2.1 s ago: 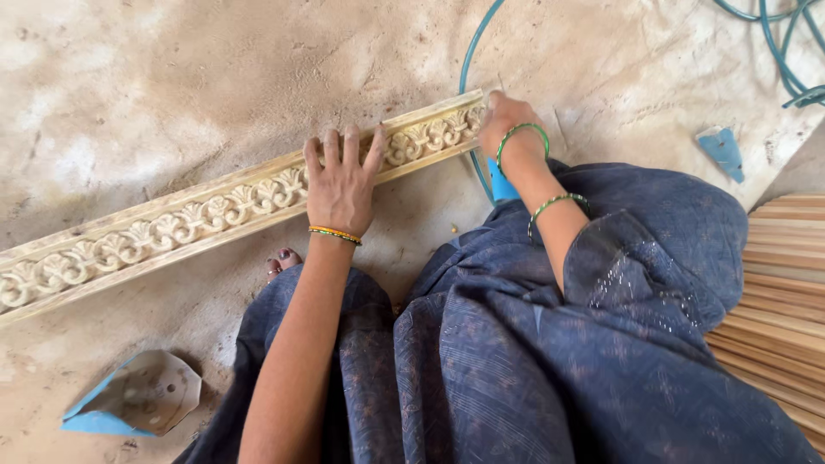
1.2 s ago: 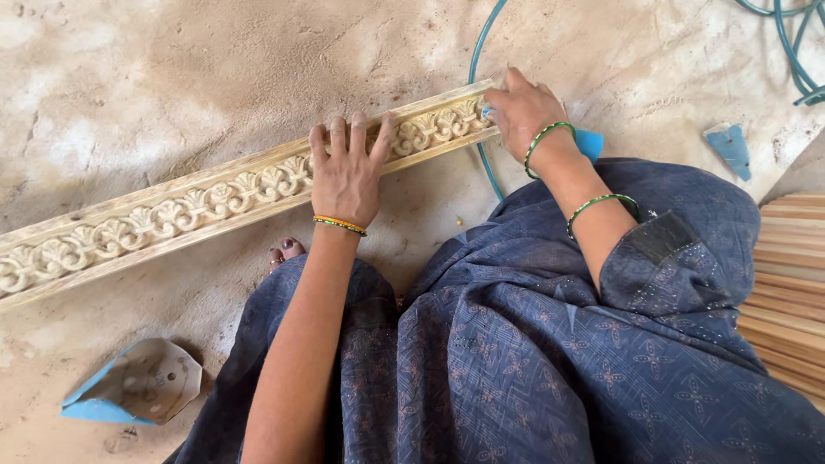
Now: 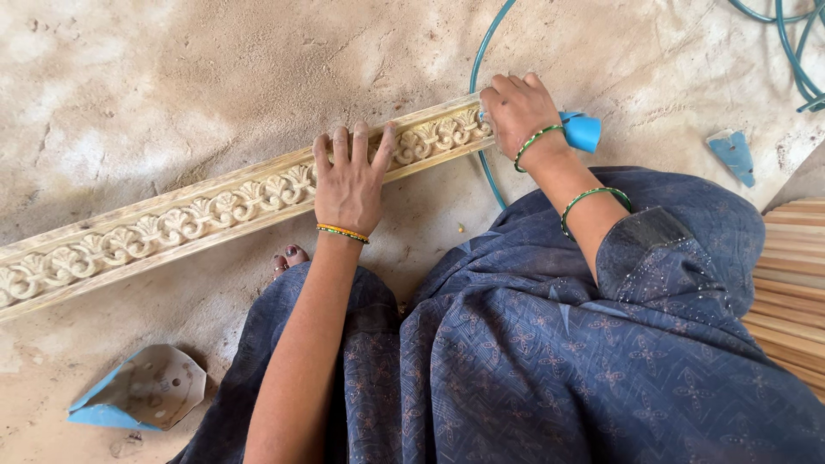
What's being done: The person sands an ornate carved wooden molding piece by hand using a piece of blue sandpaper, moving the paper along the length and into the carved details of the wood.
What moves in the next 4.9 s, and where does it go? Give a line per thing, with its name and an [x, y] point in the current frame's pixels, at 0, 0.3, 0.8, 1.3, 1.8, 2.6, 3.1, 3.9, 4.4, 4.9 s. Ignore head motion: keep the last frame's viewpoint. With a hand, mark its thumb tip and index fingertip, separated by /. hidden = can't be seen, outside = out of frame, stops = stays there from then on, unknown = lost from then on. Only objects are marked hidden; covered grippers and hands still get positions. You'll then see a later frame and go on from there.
rolled blue sandpaper: [575, 130] [563, 134] [566, 146] [569, 145] [562, 129] [582, 147] [556, 159] [546, 166] [555, 151] [576, 122]

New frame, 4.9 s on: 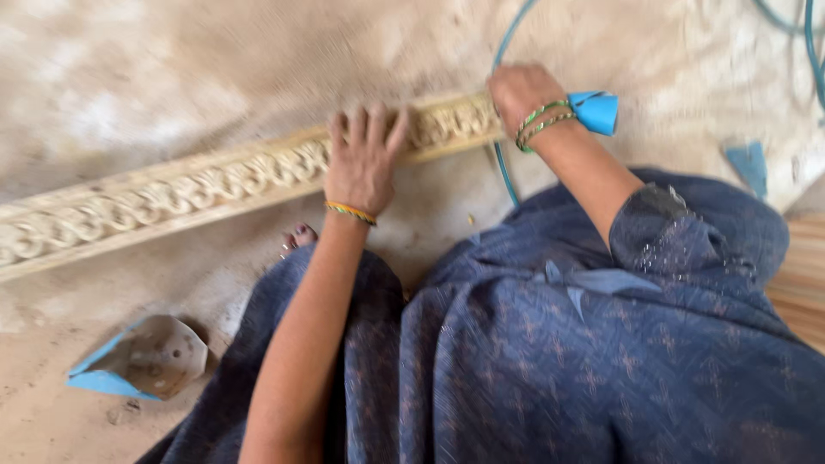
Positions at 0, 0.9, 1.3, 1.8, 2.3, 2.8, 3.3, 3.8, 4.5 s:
rolled blue sandpaper: [589, 112] [556, 148] [564, 119] [511, 135] [547, 154] [511, 121] [554, 154] stops
left hand: [380, 161]/[401, 106] [374, 159]/[396, 100] [375, 162]/[394, 104] [374, 164]/[395, 103] [375, 164]/[394, 103] [377, 158]/[395, 102] [382, 155]/[401, 96] [379, 158]/[396, 97] [391, 157]/[413, 90]
right hand: [503, 103]/[495, 94] [507, 90]/[510, 81] [552, 52]/[562, 51] [533, 77]/[531, 77] [532, 84]/[535, 81] [511, 129]/[513, 117] [497, 112]/[494, 101] [497, 113]/[495, 100] [504, 103]/[503, 97]

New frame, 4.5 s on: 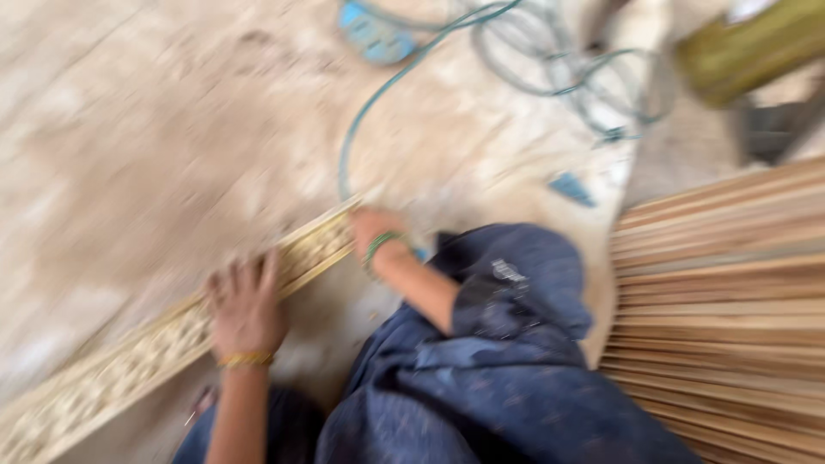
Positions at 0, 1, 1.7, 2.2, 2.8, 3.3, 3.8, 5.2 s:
rolled blue sandpaper: [418, 254] [420, 245] [414, 246] [373, 246] [389, 238] [416, 216] [399, 205] [392, 273]
left hand: [271, 306]/[273, 247] [254, 307]/[257, 251] [251, 308]/[253, 254] [254, 314]/[252, 264] [251, 315]/[250, 264] [254, 315]/[255, 264] [251, 321]/[254, 265] [249, 314]/[250, 261]
right hand: [362, 227]/[360, 222] [357, 229]/[352, 216] [352, 226]/[347, 219] [354, 203]/[361, 200] [352, 234]/[351, 228] [360, 234]/[353, 233] [354, 232]/[352, 234] [348, 226]/[349, 218]

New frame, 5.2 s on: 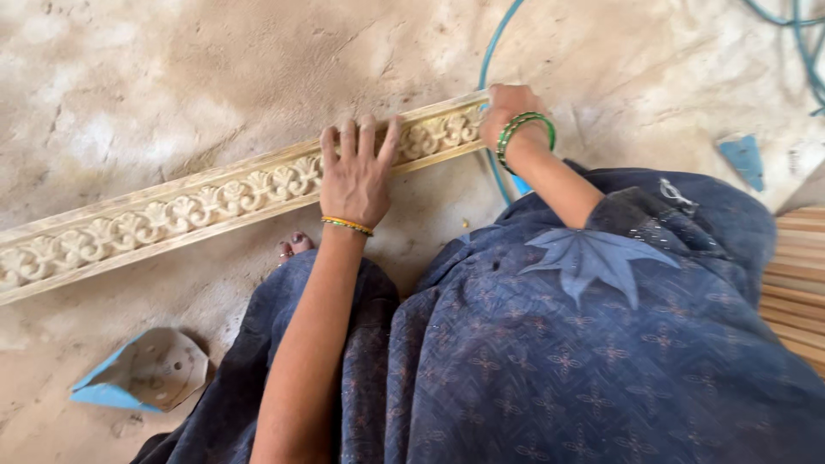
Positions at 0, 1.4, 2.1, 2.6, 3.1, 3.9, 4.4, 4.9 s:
rolled blue sandpaper: [520, 180] [556, 174] [551, 167] [549, 171] [552, 169] [547, 178] [551, 174] [526, 116]
right hand: [492, 113]/[493, 104] [483, 134]/[481, 126] [478, 127]/[476, 116] [479, 131]/[478, 118] [482, 130]/[477, 116] [478, 138]/[476, 127] [480, 140]/[475, 129] [531, 49]/[530, 59]

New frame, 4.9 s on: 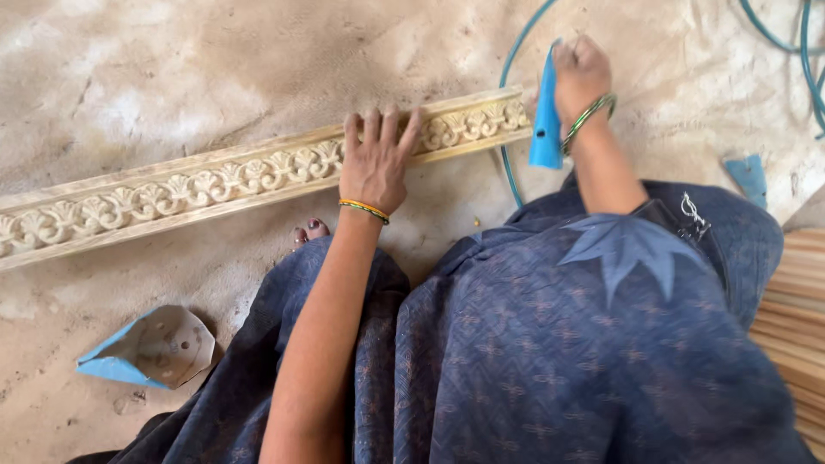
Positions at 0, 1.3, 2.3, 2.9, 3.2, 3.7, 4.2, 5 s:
rolled blue sandpaper: [547, 113] [451, 145] [463, 133] [487, 119] [472, 135] [450, 160] stops
left hand: [393, 167]/[416, 108] [456, 152]/[479, 125] [485, 133]/[495, 121] [497, 114]/[492, 104] [480, 107]/[465, 108] [447, 123]/[450, 123] [442, 110]/[450, 124] [440, 125]/[454, 146]
right hand: [557, 48]/[555, 58] [541, 121]/[542, 119] [507, 109]/[514, 104] [519, 90]/[501, 91] [493, 100]/[488, 82] [482, 113]/[479, 95] [473, 118]/[466, 93] [480, 127]/[474, 109]

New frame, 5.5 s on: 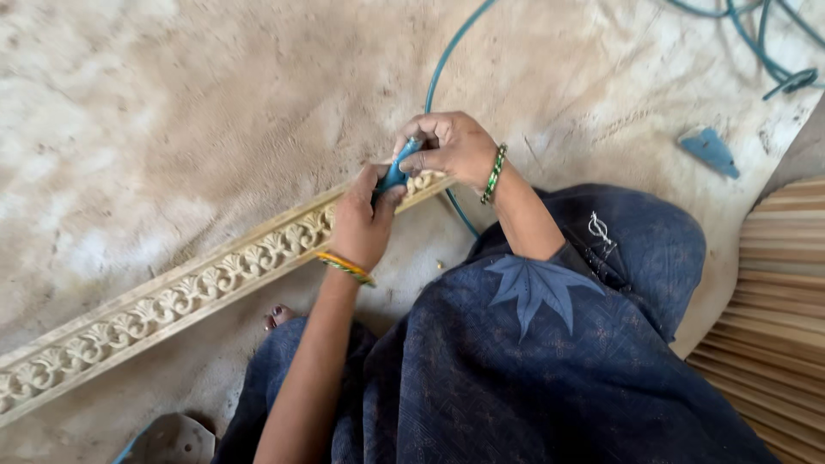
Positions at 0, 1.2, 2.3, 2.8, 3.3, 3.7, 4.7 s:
rolled blue sandpaper: [397, 170] [367, 210] [375, 210] [405, 211] [387, 207] [366, 216] [259, 278]
left hand: [400, 188]/[393, 180] [441, 186]/[440, 182] [439, 181]/[435, 173] [460, 177]/[458, 174] [450, 183]/[448, 177] [437, 193]/[440, 183] [327, 241]/[325, 237]
right hand: [404, 169]/[398, 156] [442, 157]/[451, 148] [441, 149]/[446, 140] [441, 155]/[447, 141] [442, 151]/[450, 141] [437, 149]/[445, 139] [431, 143]/[439, 135]

